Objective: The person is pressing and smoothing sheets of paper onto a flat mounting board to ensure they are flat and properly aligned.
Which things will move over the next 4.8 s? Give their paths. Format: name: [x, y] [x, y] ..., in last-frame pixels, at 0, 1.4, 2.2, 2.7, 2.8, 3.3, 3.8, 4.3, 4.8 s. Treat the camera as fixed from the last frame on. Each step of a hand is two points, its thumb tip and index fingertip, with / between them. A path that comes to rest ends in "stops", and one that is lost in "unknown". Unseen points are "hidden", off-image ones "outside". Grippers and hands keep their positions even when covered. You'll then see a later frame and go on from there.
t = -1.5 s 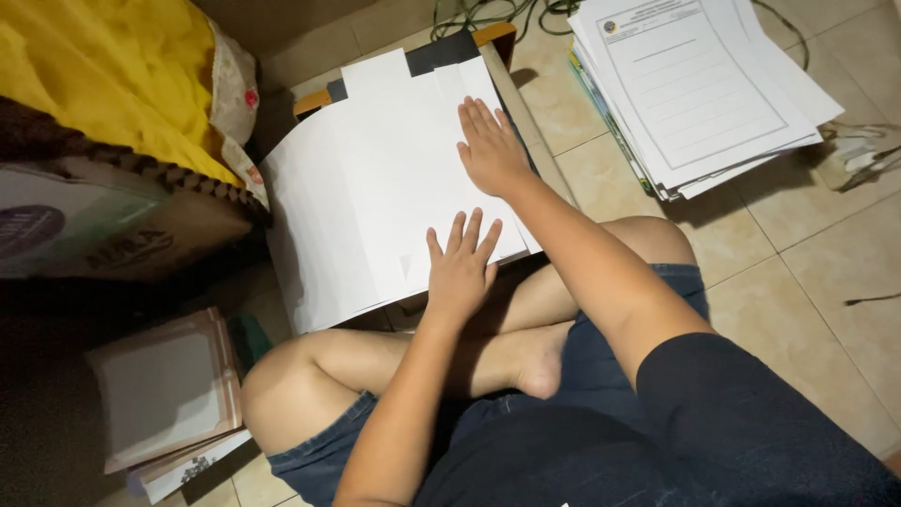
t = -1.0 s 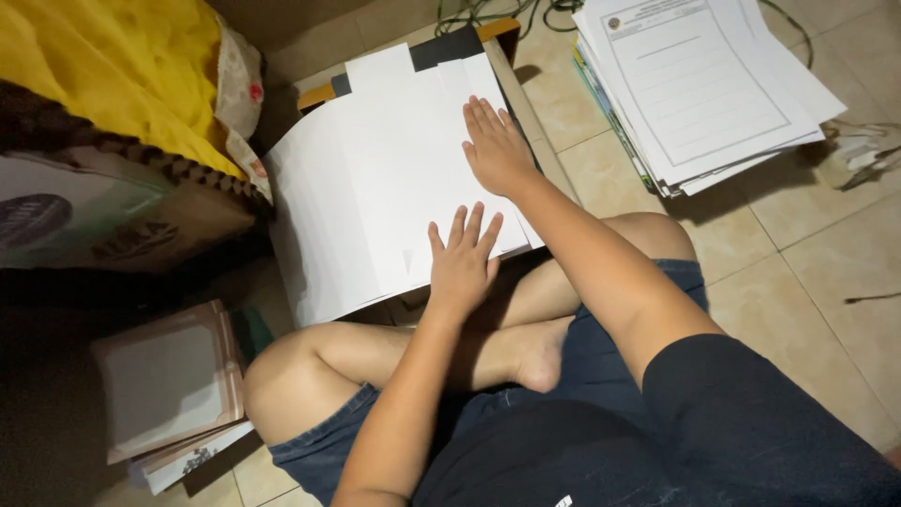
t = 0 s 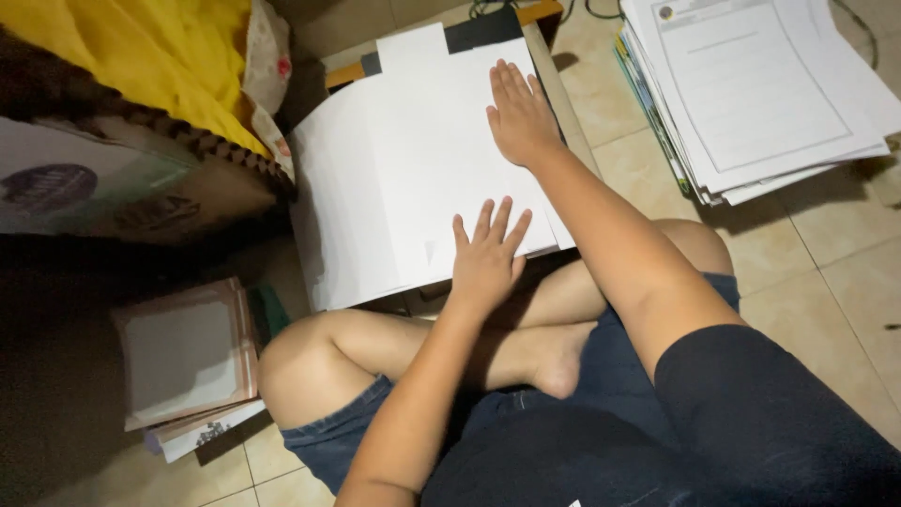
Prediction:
bunch of white printed forms with blank backs: [462, 162] [462, 158] [435, 156] [442, 196] [442, 195] [449, 191] stops
left hand: [521, 257]/[528, 212] [503, 243]/[531, 223] [319, 197]/[288, 186] [373, 197]/[331, 188] [375, 200]/[315, 181] [428, 190]/[408, 160] [414, 180]/[399, 153] [427, 183]/[406, 154] [451, 181]/[435, 153]
right hand: [489, 104]/[493, 68] [555, 125]/[533, 117] [561, 142]/[558, 137] [469, 200]/[472, 167] [475, 188]/[490, 149] [503, 142]/[514, 108] [492, 131]/[503, 95] [475, 136]/[493, 96] [467, 140]/[487, 101]

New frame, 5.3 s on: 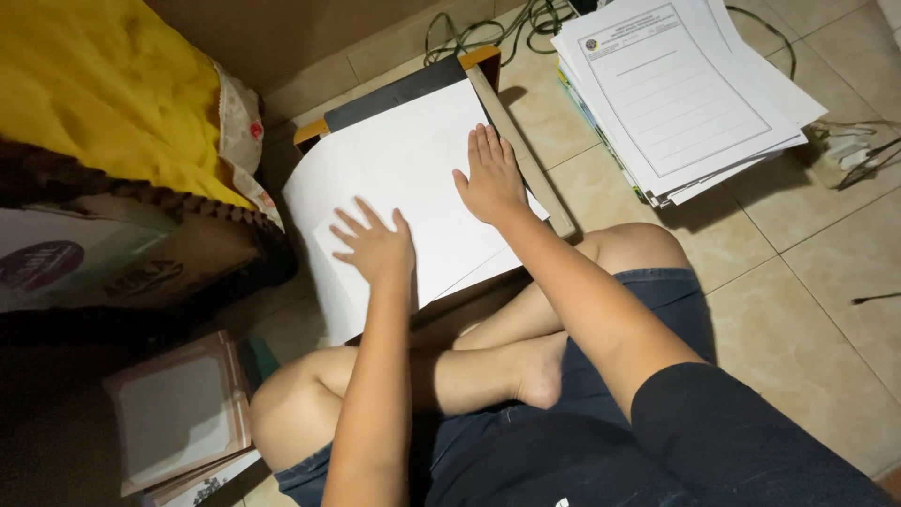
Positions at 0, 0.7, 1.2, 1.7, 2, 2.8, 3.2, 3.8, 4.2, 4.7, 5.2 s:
left hand: [397, 213]/[357, 205] [413, 204]/[402, 183] [385, 209]/[367, 193] [377, 211]/[361, 192] [420, 202]/[408, 181] [379, 206]/[362, 189] [374, 202]/[355, 185] [429, 207]/[411, 185] [422, 199]/[413, 175] [384, 201]/[367, 180] [349, 207]/[330, 196]
right hand: [454, 170]/[473, 137] [407, 191]/[397, 163] [486, 202]/[498, 169] [429, 165]/[444, 131] [420, 172]/[430, 138] [430, 156]/[444, 123] [447, 163]/[463, 128] [435, 193]/[439, 157] [419, 193]/[417, 158] [441, 185]/[457, 148] [454, 167]/[467, 134]

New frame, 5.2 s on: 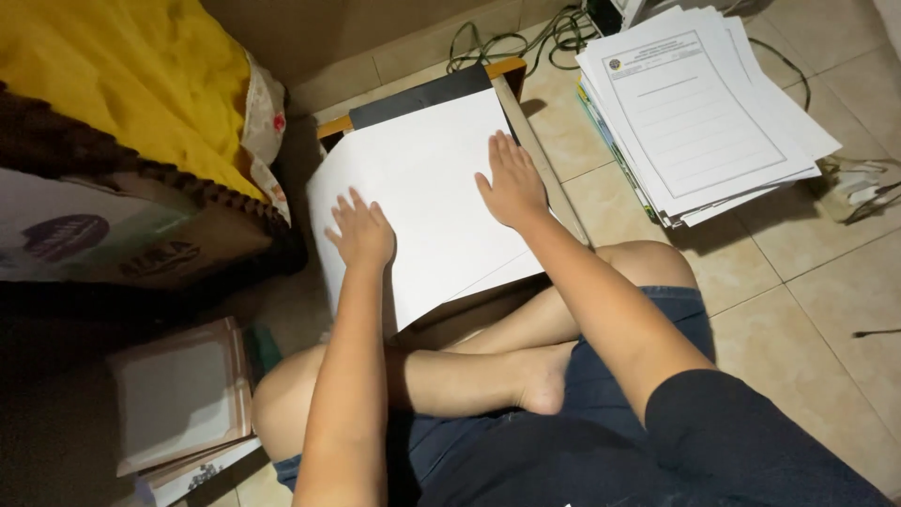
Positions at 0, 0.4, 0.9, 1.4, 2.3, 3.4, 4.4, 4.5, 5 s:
bunch of white printed forms with blank backs: [434, 230] [450, 226] [437, 231] [518, 167] [701, 113] [706, 120] stops
large glossy white sheet: [421, 201] [421, 201] [421, 201] [421, 201] [421, 201] [454, 189] [417, 211] stops
left hand: [370, 206]/[351, 193] [384, 255]/[364, 259] [374, 261]/[336, 269] [517, 301]/[513, 286] [491, 287]/[496, 262] [488, 276]/[464, 253] [384, 270]/[335, 239] [432, 240]/[425, 233] [449, 195]/[439, 171]
right hand: [478, 174]/[493, 142] [516, 233]/[535, 200] [522, 243]/[541, 211] [488, 330]/[487, 291] [702, 185]/[706, 178] [597, 212]/[601, 196] [491, 249]/[480, 218] [492, 246]/[480, 217] [464, 212]/[464, 181]

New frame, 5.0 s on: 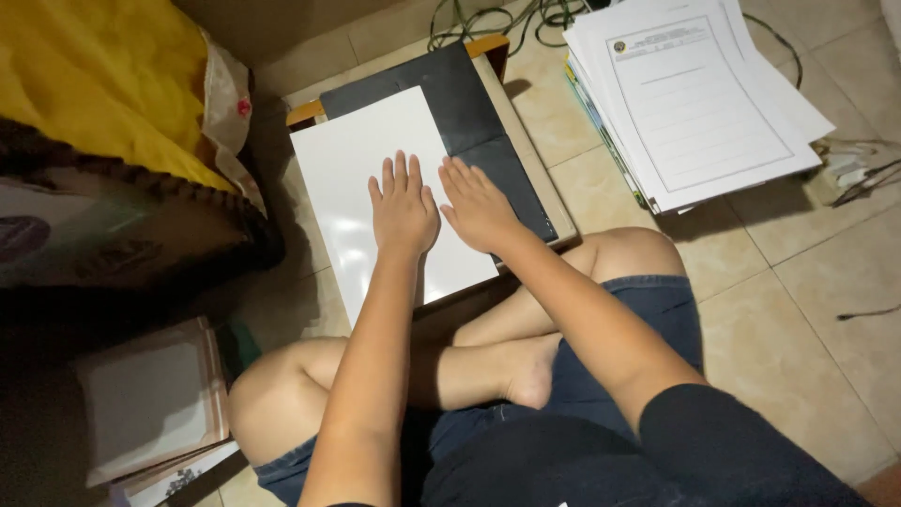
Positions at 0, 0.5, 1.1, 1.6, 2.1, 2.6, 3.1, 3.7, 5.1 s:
left hand: [424, 187]/[414, 161] [424, 187]/[414, 160] [425, 189]/[416, 162] [431, 185]/[410, 158] [441, 148]/[432, 118] [414, 173]/[397, 148] [409, 173]/[396, 148] [403, 172]/[391, 148] [434, 125]/[417, 97]
right hand: [441, 205]/[441, 171] [414, 136]/[417, 102] [419, 142]/[423, 108] [451, 221]/[454, 185] [458, 231]/[459, 197] [437, 183]/[445, 146] [444, 199]/[453, 166] [454, 228]/[469, 193] [455, 249]/[454, 214]

